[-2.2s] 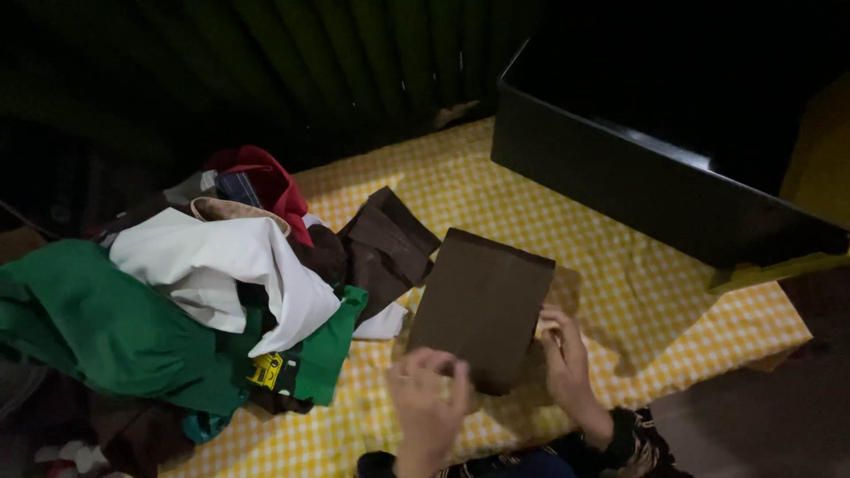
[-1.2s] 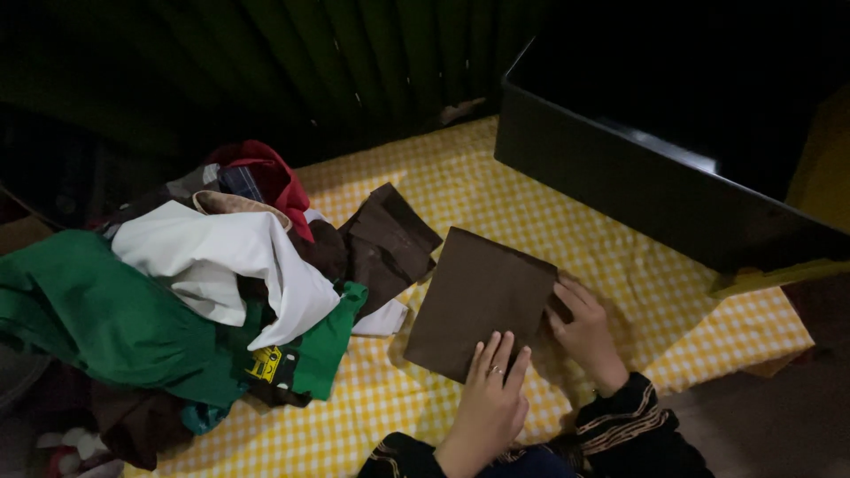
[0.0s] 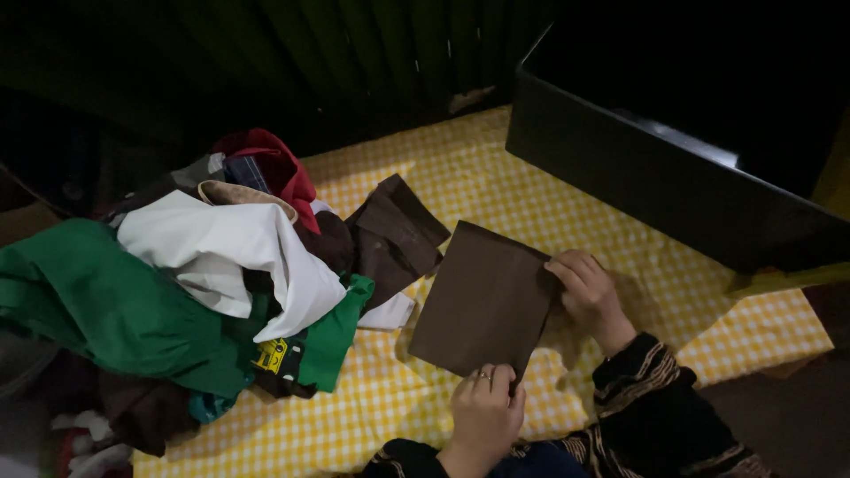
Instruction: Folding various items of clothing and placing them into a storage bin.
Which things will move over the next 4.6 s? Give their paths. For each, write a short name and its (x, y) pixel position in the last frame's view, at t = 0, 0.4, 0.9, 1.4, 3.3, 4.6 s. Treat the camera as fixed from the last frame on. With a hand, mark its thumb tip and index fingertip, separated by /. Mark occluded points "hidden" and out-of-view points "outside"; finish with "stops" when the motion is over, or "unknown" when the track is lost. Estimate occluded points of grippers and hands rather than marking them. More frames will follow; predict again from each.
folded brown garment: (485, 300) (484, 299) (489, 307) (482, 307) (540, 420) hidden
black storage bin with yellow lid: (688, 133) (688, 133) (688, 133) (688, 133) (688, 133) (764, 81)
left hand: (523, 385)/(507, 379) (511, 393)/(508, 373) (445, 349)/(430, 327) (421, 339)/(410, 322) (516, 459)/(510, 386) (653, 216)/(652, 213)
right hand: (559, 272)/(550, 266) (572, 289)/(548, 273) (521, 374)/(492, 337) (508, 405)/(477, 361) (572, 454)/(559, 411) unknown

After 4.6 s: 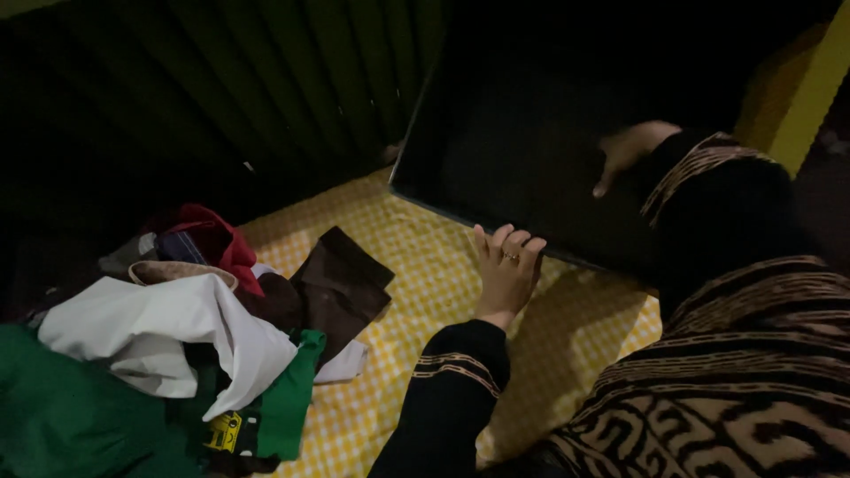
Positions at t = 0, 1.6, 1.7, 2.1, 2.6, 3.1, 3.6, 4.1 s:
green trousers: (80, 418) (80, 418) (80, 418) (80, 418) outside (279, 375) (470, 345) (445, 360)
black storage bin with yellow lid: (578, 139) (568, 151) (517, 164) stops
left hand: (542, 246)/(539, 244) (532, 242)/(539, 198) (474, 272)/(470, 230) (121, 441)/(73, 444) outside (408, 471)/(401, 436) (238, 438)/(203, 408) (272, 428)/(256, 398)

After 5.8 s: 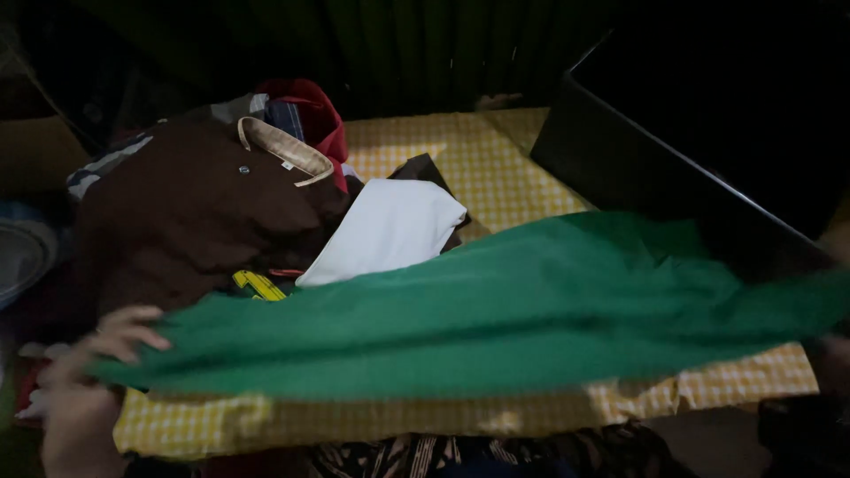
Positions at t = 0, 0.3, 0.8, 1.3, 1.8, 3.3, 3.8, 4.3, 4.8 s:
green trousers: (478, 319) (465, 372) (456, 376) (464, 372) (456, 380) (487, 309) (496, 297) (490, 296) (483, 403)
left hand: (138, 361)/(139, 354) (223, 442)/(235, 429) (246, 397)/(254, 357) (292, 353)/(287, 338) (267, 365)/(276, 349) (160, 384)/(175, 365) (139, 323)/(148, 313) (150, 381)/(161, 375) outside/(243, 474)

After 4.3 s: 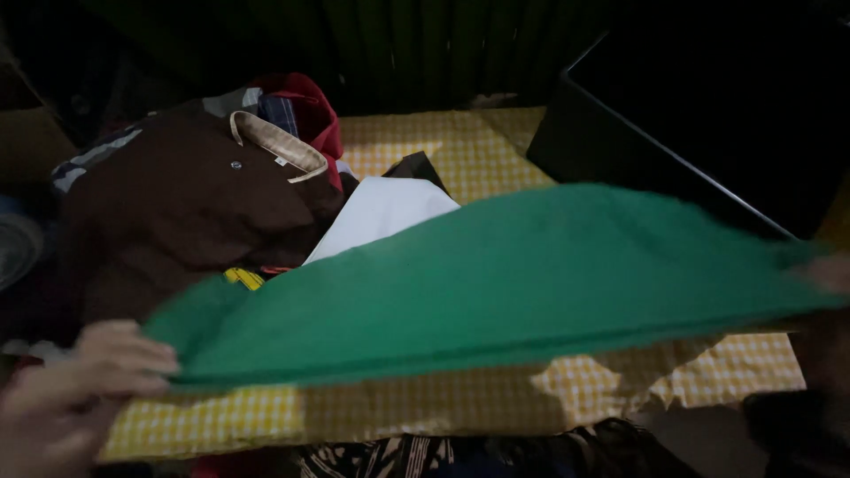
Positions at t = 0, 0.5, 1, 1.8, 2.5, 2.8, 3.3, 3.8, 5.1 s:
green trousers: (485, 289) (478, 396) (435, 341) (424, 342) (449, 342) (449, 341) (448, 390) (448, 367) (454, 362)
left hand: (141, 381)/(153, 374) outside/(237, 474) (225, 359)/(217, 341) (225, 316)/(210, 323) (278, 388)/(264, 363) (258, 396)/(271, 361) (217, 420)/(221, 387) (269, 366)/(256, 343) (272, 384)/(234, 343)
right hand: (802, 323)/(796, 318) (707, 427)/(713, 429) (608, 251)/(614, 243) (607, 272)/(615, 271) (615, 341)/(622, 314) (617, 378)/(595, 330) (680, 370)/(650, 339) (620, 313)/(617, 280) (575, 367)/(586, 306)

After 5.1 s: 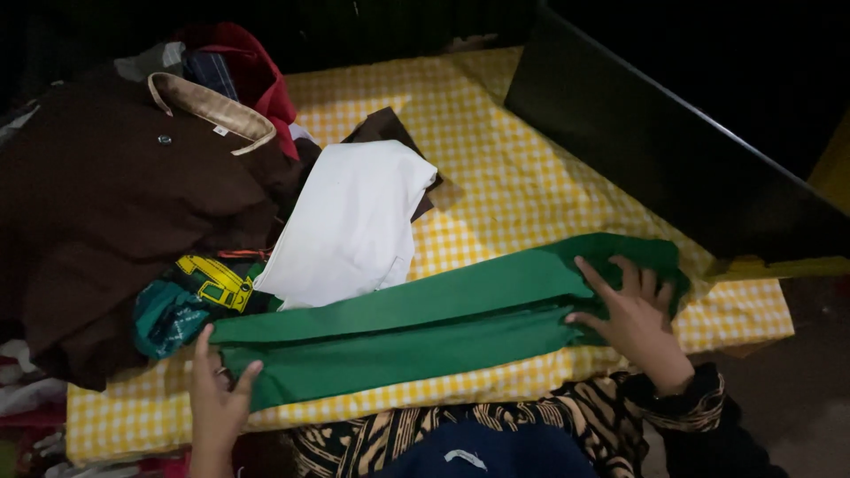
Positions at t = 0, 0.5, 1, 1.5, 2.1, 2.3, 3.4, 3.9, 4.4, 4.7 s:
green trousers: (445, 325) (447, 328) (451, 331) (446, 331) (556, 300) (541, 309) (535, 306) (539, 300) (535, 299) (528, 304)
left hand: (256, 362)/(210, 324) (248, 360)/(214, 327) (242, 333)/(238, 336) (233, 354)/(203, 325) (485, 357)/(479, 304) (440, 276)/(439, 259) (416, 281)/(424, 266) (502, 315)/(510, 277) (502, 313)/(508, 272) (504, 326)/(491, 261)
right hand: (568, 321)/(579, 259) (584, 321)/(593, 266) (601, 325)/(610, 290) (609, 325)/(617, 303) (491, 404)/(502, 293) (528, 288)/(539, 259) (507, 274)/(530, 277) (655, 286)/(705, 284) (644, 282)/(685, 266) (606, 318)/(627, 318)

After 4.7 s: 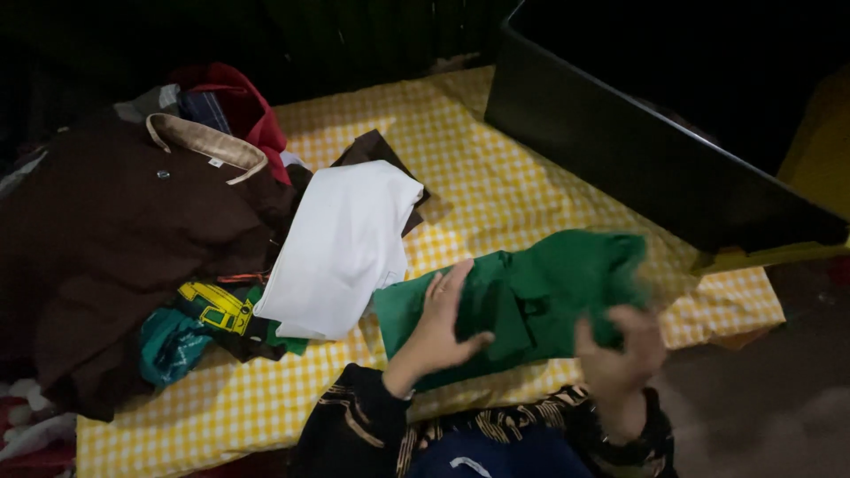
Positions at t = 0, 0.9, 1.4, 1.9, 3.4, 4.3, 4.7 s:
green trousers: (511, 305) (452, 317) (451, 316) (455, 319) (489, 311) (491, 321) (480, 370)
left hand: (490, 329)/(474, 266) (433, 304)/(406, 266) (424, 331)/(413, 286) (420, 317)/(403, 286) (441, 328)/(427, 298) (471, 330)/(420, 259) (444, 448)/(452, 413)
right hand: (586, 316)/(606, 314) (498, 362)/(475, 325) (512, 350)/(468, 334) (456, 385)/(432, 332) (525, 280)/(528, 254) (537, 319)/(545, 299) (614, 468)/(544, 451)

